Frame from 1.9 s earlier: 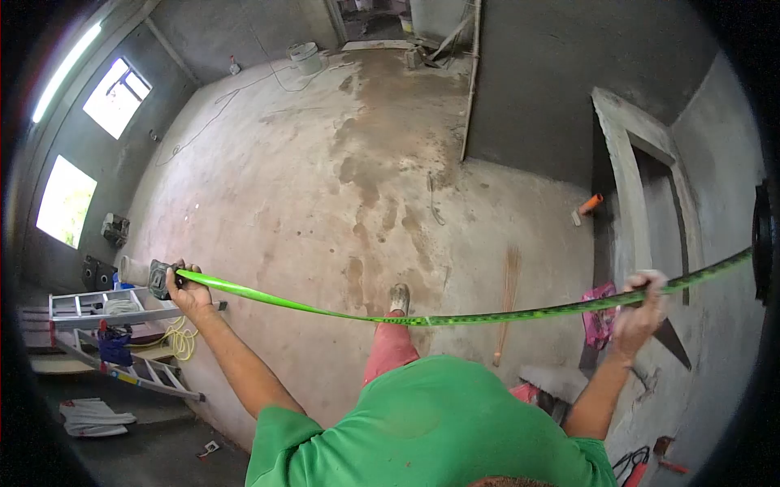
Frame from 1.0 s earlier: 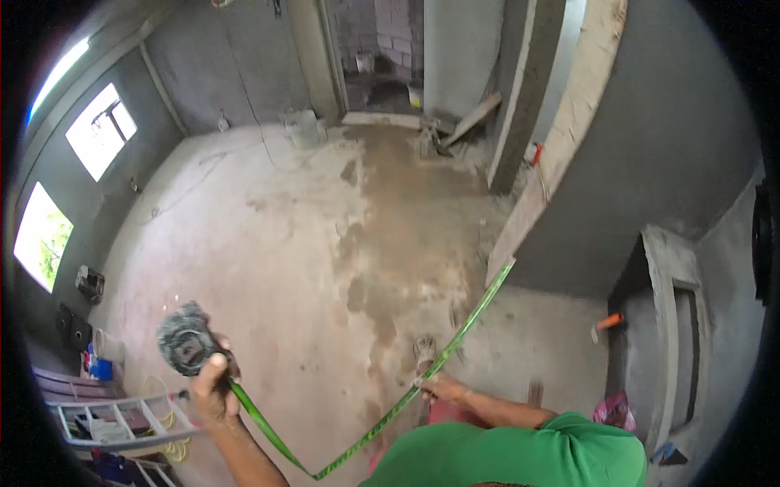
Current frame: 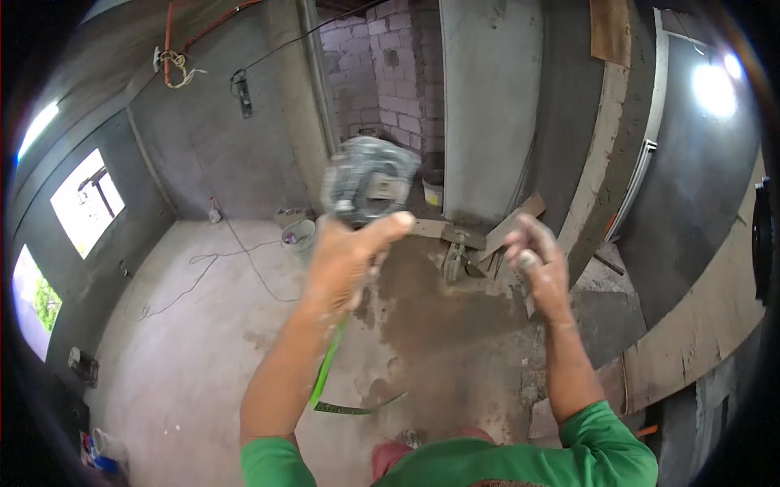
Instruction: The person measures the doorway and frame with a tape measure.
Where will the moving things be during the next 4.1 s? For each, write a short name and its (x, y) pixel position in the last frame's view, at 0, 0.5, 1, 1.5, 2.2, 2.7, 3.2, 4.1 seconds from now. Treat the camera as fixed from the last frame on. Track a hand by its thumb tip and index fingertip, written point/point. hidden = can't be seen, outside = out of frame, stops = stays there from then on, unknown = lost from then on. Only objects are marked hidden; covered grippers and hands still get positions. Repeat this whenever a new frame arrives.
black tape measure with green blade: (368, 181) (483, 156) (477, 120) (453, 76) (432, 52) (455, 69) (470, 102) (469, 113)
left hand: (407, 221)/(390, 217) (473, 167)/(474, 153) (446, 124)/(448, 121) (401, 89)/(402, 87) (400, 97)/(400, 100) (402, 87)/(398, 90) (419, 83)/(415, 82) (397, 95)/(398, 95)
right hand: (520, 251)/(522, 220) (484, 164)/(471, 135) (477, 127)/(472, 108) (464, 85)/(456, 69) (434, 54)/(431, 42) (456, 73)/(455, 66) (468, 106)/(469, 105) (477, 125)/(479, 126)

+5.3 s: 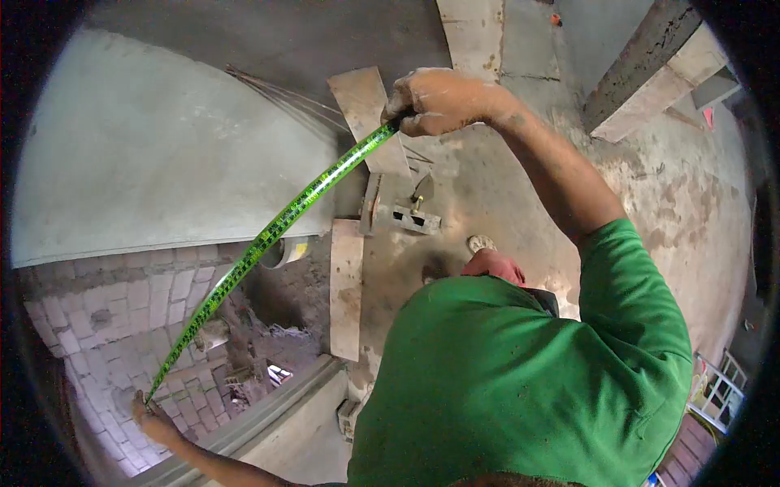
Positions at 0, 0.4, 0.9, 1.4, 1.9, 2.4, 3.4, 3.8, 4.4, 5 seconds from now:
black tape measure with green blade: (407, 117) (411, 115) (368, 126) (513, 67) (644, 152) (707, 173) (727, 182) (726, 190) (732, 203) (728, 188)
left hand: (147, 402)/(138, 393) (156, 389)/(147, 382) (223, 399)/(217, 398) (382, 309)/(360, 295) (523, 195)/(517, 194) (500, 211)/(492, 222) (518, 210)/(502, 217) (582, 181)/(573, 181) (566, 158)/(551, 158) (559, 142)/(547, 150)
right hand: (409, 126)/(397, 122) (417, 124)/(404, 117) (422, 101)/(402, 101) (510, 76)/(507, 71) (650, 162)/(643, 151) (705, 179)/(696, 164) (722, 171)/(716, 168) (714, 171)/(709, 165) (721, 186)/(715, 179) (719, 167)/(714, 161)

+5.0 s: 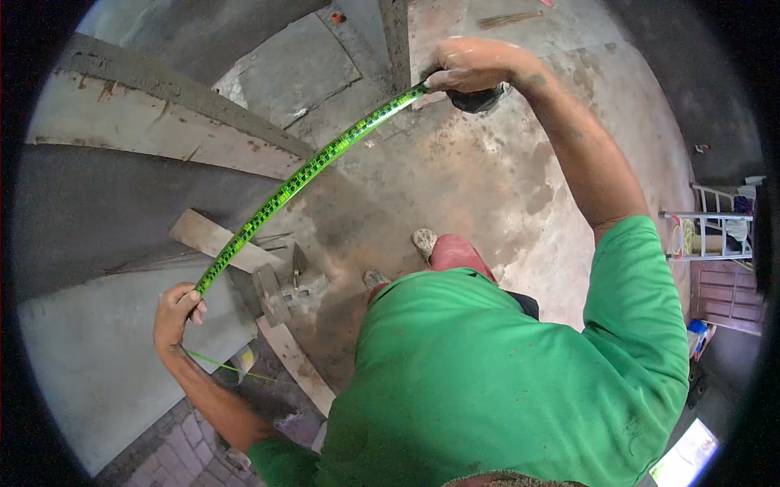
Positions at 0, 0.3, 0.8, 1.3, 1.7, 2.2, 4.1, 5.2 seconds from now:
black tape measure with green blade: (475, 96) (473, 94) (475, 91) (337, 88) (159, 381) (178, 462) outside hidden
left hand: (195, 292)/(201, 295) (194, 292)/(199, 295) (189, 291)/(195, 292) (184, 410)/(178, 406) outside outside outside outside
right hand: (432, 87)/(429, 83) (432, 84)/(427, 79) (419, 82)/(428, 75) outside (180, 59)/(181, 45) (103, 209)/(104, 194) outside outside

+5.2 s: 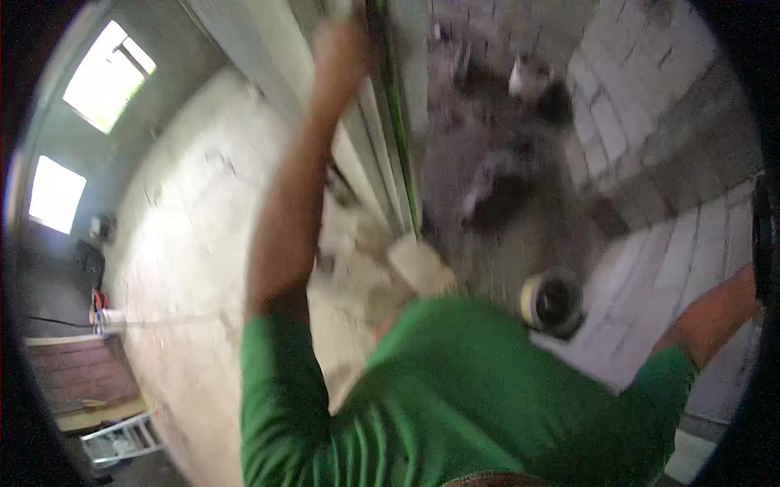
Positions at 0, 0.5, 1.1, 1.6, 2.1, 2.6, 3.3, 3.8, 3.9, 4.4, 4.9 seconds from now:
left hand: (372, 42)/(361, 38) (378, 48)/(370, 37) (380, 47)/(374, 36) (370, 46)/(368, 40) outside unknown

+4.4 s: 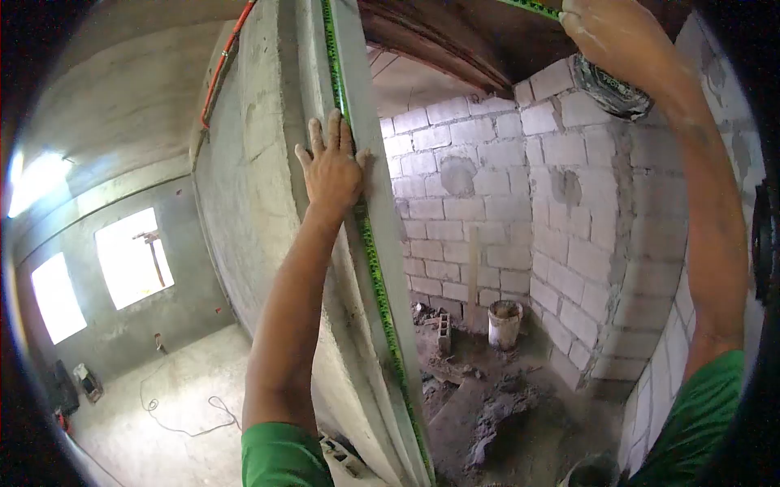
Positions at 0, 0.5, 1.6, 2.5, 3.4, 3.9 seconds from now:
black tape measure with green blade: (611, 88) (583, 29) (576, 33) (466, 11) (473, 17) (474, 16)
right hand: (588, 37)/(601, 38) outside outside outside outside outside

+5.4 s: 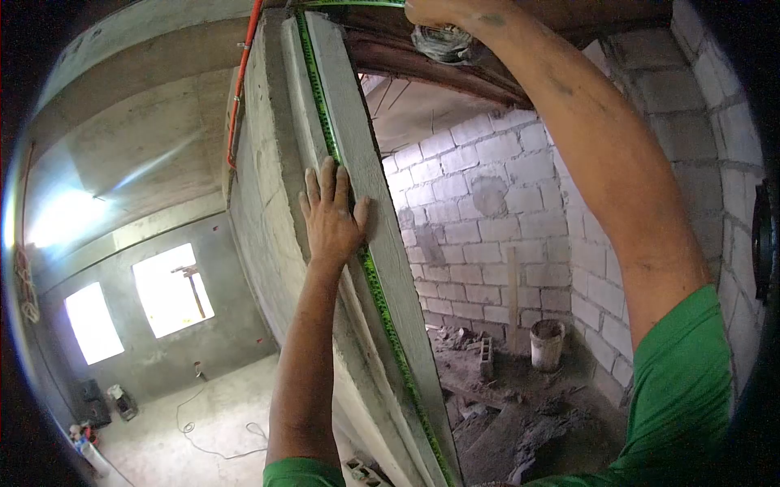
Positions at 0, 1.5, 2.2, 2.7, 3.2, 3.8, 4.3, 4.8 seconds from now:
black tape measure with green blade: (444, 41) (424, 39) (422, 41) (420, 42) (623, 129) hidden hidden hidden
right hand: (424, 11)/(431, 6) (395, 12)/(403, 5) unknown

